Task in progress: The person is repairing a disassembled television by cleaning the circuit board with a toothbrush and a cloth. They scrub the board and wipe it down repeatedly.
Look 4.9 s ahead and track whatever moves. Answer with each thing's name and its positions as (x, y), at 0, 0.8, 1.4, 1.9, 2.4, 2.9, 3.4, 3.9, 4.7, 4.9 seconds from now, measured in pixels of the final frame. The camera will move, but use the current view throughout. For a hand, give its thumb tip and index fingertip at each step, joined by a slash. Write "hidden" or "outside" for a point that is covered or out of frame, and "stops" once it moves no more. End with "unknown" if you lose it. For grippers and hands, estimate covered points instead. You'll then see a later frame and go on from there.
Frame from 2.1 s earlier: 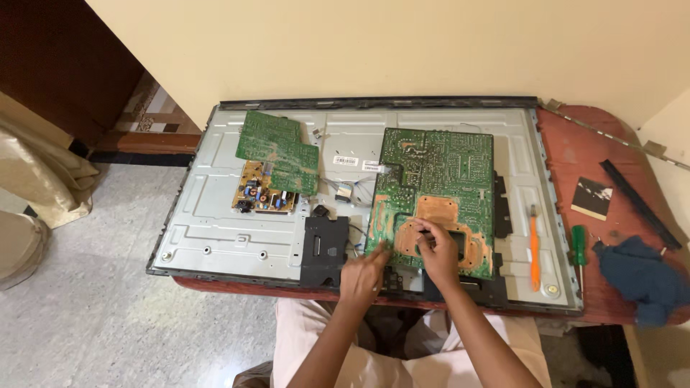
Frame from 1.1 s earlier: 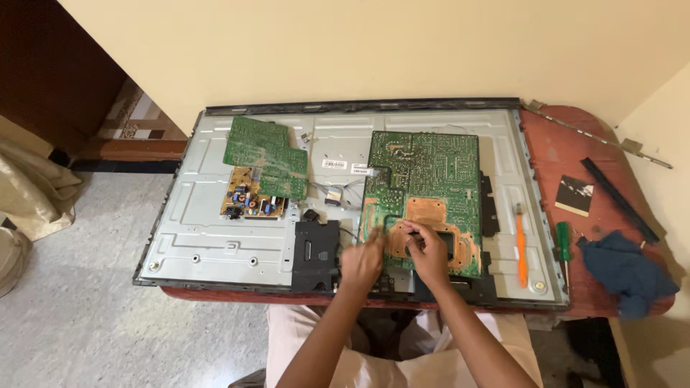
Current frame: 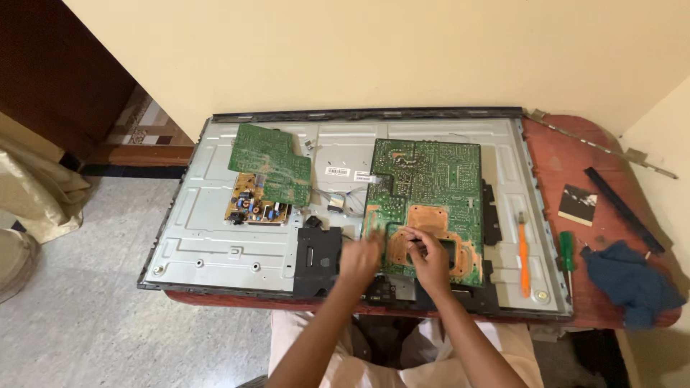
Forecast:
small dark scrubbing scrap: (376, 232) (377, 230) (385, 243) (382, 235) (372, 231) (380, 226) (391, 230) (362, 247) (351, 254) (351, 248)
left hand: (375, 245)/(374, 234) (378, 247)/(380, 235) (381, 259)/(388, 245) (378, 247)/(381, 237) (375, 241)/(375, 233) (378, 239)/(376, 233) (397, 242)/(394, 236) (363, 249)/(361, 244) (361, 253)/(355, 248) (360, 246)/(350, 250)

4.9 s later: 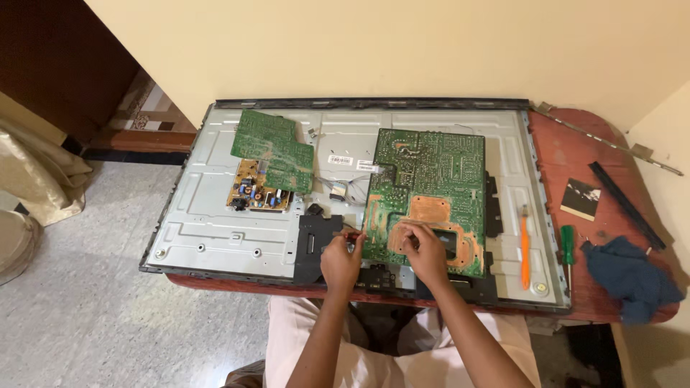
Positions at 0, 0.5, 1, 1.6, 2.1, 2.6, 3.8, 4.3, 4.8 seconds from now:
small dark scrubbing scrap: (354, 236) (355, 236) (359, 241) (361, 246) (368, 245) (369, 242) (368, 246) stops
left hand: (362, 234)/(353, 238) (363, 236)/(359, 236) (364, 243)/(361, 237) (365, 250)/(365, 240) (368, 256)/(370, 245) (368, 251)/(369, 245) (364, 262)/(370, 245) (362, 266)/(372, 248) (366, 262)/(372, 249)

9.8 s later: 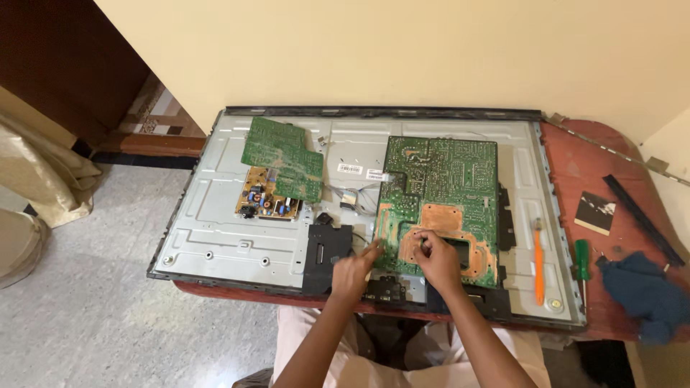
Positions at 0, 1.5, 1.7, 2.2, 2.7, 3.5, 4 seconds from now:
small dark scrubbing scrap: (379, 245) (379, 248) (385, 230) (382, 224) (386, 223) (381, 228) (377, 249)
left hand: (363, 267)/(381, 250) (367, 262)/(381, 251) (373, 247)/(387, 234) (368, 245)/(382, 232) (374, 239)/(389, 224) (371, 244)/(382, 236) (369, 267)/(379, 253)

